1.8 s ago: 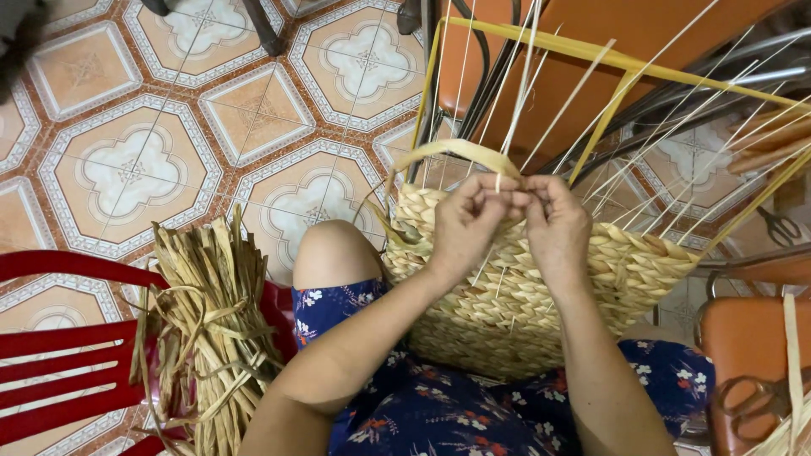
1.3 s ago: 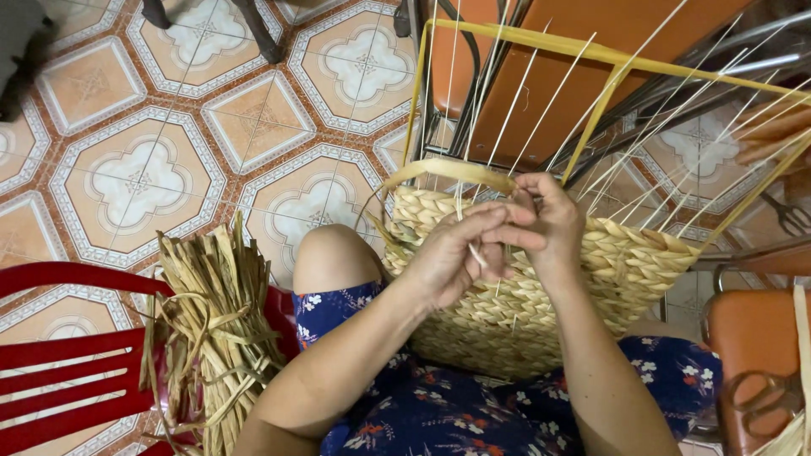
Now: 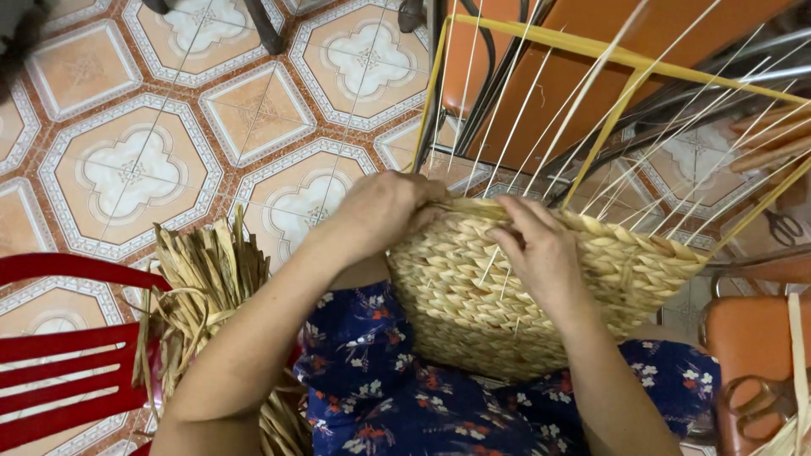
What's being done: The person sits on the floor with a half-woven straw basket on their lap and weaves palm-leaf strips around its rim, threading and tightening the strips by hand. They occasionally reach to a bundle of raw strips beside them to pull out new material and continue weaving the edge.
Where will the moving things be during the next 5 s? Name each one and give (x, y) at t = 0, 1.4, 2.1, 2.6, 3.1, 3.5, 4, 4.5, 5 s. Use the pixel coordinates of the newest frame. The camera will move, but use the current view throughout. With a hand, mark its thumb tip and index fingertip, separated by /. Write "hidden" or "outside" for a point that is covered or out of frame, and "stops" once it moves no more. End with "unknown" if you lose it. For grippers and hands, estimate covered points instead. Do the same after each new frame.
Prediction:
long dried leaf strip: (463, 205) (450, 222) (460, 169) (467, 128) (452, 194) (449, 201) (447, 199) hidden hidden
left hand: (440, 216)/(442, 208) (418, 185)/(402, 175) (456, 192)/(442, 172) (503, 167)/(500, 168) (455, 202)/(442, 157) (454, 213)/(433, 181) (435, 237)/(422, 225) (436, 179)/(425, 167) (485, 159)/(474, 175)
right hand: (492, 224)/(495, 202) (511, 186)/(510, 183) (479, 192)/(480, 194) (516, 187)/(510, 185) (488, 195)/(489, 189) (486, 189)/(493, 184) (464, 213)/(458, 191) (466, 196)/(470, 194) (487, 180)/(484, 173)

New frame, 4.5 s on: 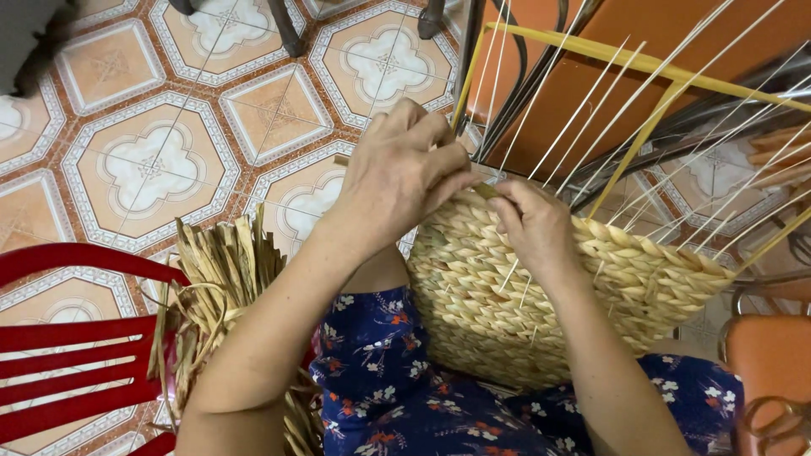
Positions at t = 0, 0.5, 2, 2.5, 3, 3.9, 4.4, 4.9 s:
long dried leaf strip: hidden hidden (474, 143) (424, 168) (384, 190) (414, 199) (430, 203) (413, 188)
left hand: (468, 184)/(457, 171) (516, 166)/(502, 182) (486, 162)/(489, 155) (459, 192)/(443, 156) (443, 223)/(440, 190) (459, 207)/(462, 199) (419, 182)/(410, 160) (410, 186)/(407, 177)
right hand: (490, 201)/(493, 200) (512, 187)/(509, 179) (498, 181)/(499, 177) (478, 195)/(468, 189) (505, 169)/(500, 176) (470, 179)/(466, 177) (458, 175)/(460, 171) (433, 202)/(431, 185)

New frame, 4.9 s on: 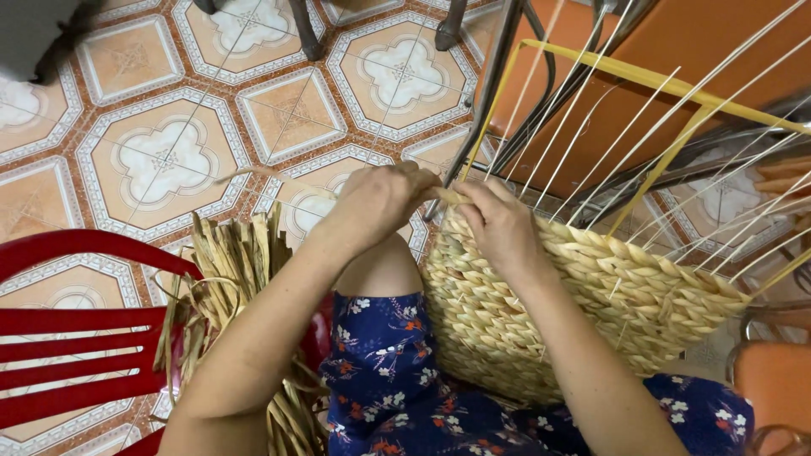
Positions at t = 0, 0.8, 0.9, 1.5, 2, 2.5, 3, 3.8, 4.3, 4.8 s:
long dried leaf strip: (437, 194) (506, 82) (501, 81) (398, 148) (412, 147) (386, 148) (428, 161) (408, 165) (429, 265) (533, 240)
left hand: (435, 191)/(432, 183) (467, 161)/(467, 149) (456, 143)/(466, 135) (418, 141)/(426, 154) (425, 211)/(421, 224) (446, 191)/(449, 196) (462, 181)/(473, 172) (450, 191)/(460, 169) (488, 204)/(477, 191) (478, 183)/(475, 178)
right hand: (456, 209)/(455, 192) (497, 178)/(504, 166) (493, 171)/(503, 161) (501, 152)/(495, 138) (435, 179)/(462, 176) (443, 155)/(443, 151) (494, 165)/(488, 148) (496, 196)/(505, 199) (491, 231)/(483, 218) (485, 216)/(487, 209)

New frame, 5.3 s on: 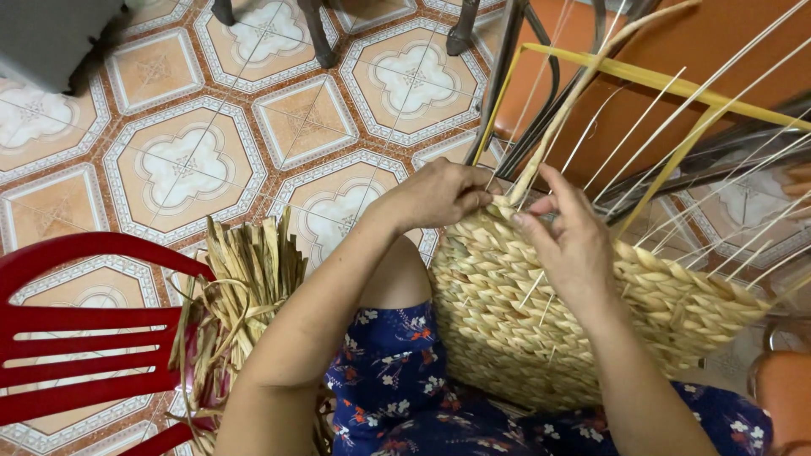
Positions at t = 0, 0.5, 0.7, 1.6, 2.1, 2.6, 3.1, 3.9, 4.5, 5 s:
half-woven straw basket: (570, 298) (574, 295) (572, 296) (569, 299) (537, 290) (522, 290) (562, 284) stops
long dried leaf strip: (566, 108) (558, 251) (548, 264) stops
dried leaf strip with wide end: hidden hidden hidden hidden hidden (240, 323) (385, 282) (439, 252) (543, 298) (561, 324)
left hand: (488, 198)/(493, 194) (492, 186)/(499, 185) (493, 184)/(493, 184) (496, 196)/(501, 191) (412, 209)/(416, 188) (239, 293)/(232, 307) (454, 353)/(447, 345) (435, 269)/(445, 264) (544, 290)/(558, 308) (560, 304)/(571, 312)
right hand: (520, 220)/(541, 170) (553, 245)/(542, 240) (500, 266)/(501, 238) (520, 219)/(537, 207) (546, 230)/(555, 238) (556, 236)/(553, 230) (467, 292)/(441, 282) (529, 334)/(509, 314) (638, 324)/(614, 301) (578, 280)/(567, 270)

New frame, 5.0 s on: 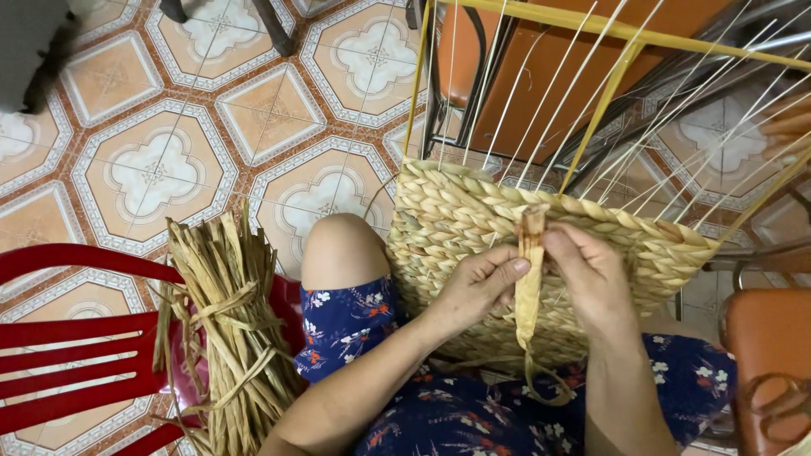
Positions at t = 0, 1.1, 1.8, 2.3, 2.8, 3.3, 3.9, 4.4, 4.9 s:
dark metal scissors: (783, 405) outside (715, 418) (604, 301) outside (795, 404) (759, 392) stops
dried leaf strip with wide end: (528, 285) (492, 234) (530, 232) (543, 245) (533, 254) (533, 230) (544, 324) (561, 380) (533, 214)
left hand: (524, 266)/(538, 273) (494, 208)/(514, 219) (523, 228)/(529, 209) (547, 240)/(543, 228) (562, 223)/(577, 187) (524, 194)/(527, 174) (516, 307)/(503, 312) (462, 442)/(479, 419) (462, 193)/(458, 185)
right hand: (541, 240)/(530, 233) (780, 399)/outside (683, 416)/(711, 364) (593, 341)/(609, 290) (782, 355)/(808, 341) outside (572, 324)/(563, 318) unknown

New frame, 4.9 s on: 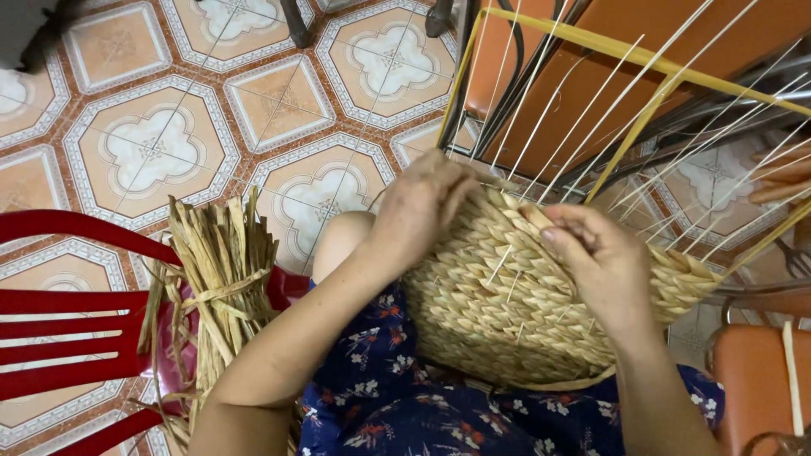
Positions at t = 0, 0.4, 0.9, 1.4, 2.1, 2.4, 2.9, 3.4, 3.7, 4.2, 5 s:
long dried leaf strip: (526, 238) (526, 238) (526, 238) (553, 172) (579, 110) (515, 201) (591, 214) hidden hidden hidden hidden
dried leaf strip with wide end: (558, 241) (594, 261) (595, 264) (504, 201) (501, 241) (508, 249) (502, 212) (570, 234) (593, 195) (543, 206) (544, 234)
left hand: (492, 211)/(488, 202) (463, 178)/(459, 169) (461, 181)/(454, 176) (473, 178)/(480, 177) (487, 171)/(483, 175) (492, 188)/(498, 186) (490, 175)/(495, 160) (504, 200)/(498, 192) (493, 185)/(483, 178) (503, 184)/(498, 184) (513, 173)/(506, 161)
right hand: (544, 230)/(540, 223) (493, 192)/(499, 188) (477, 191)/(485, 183) (513, 210)/(519, 208) (508, 193)/(507, 185) (528, 212)/(539, 209) (494, 219)/(509, 207) (558, 198)/(556, 184) (527, 194)/(530, 197) (571, 213)/(564, 196) (525, 249)/(530, 241)

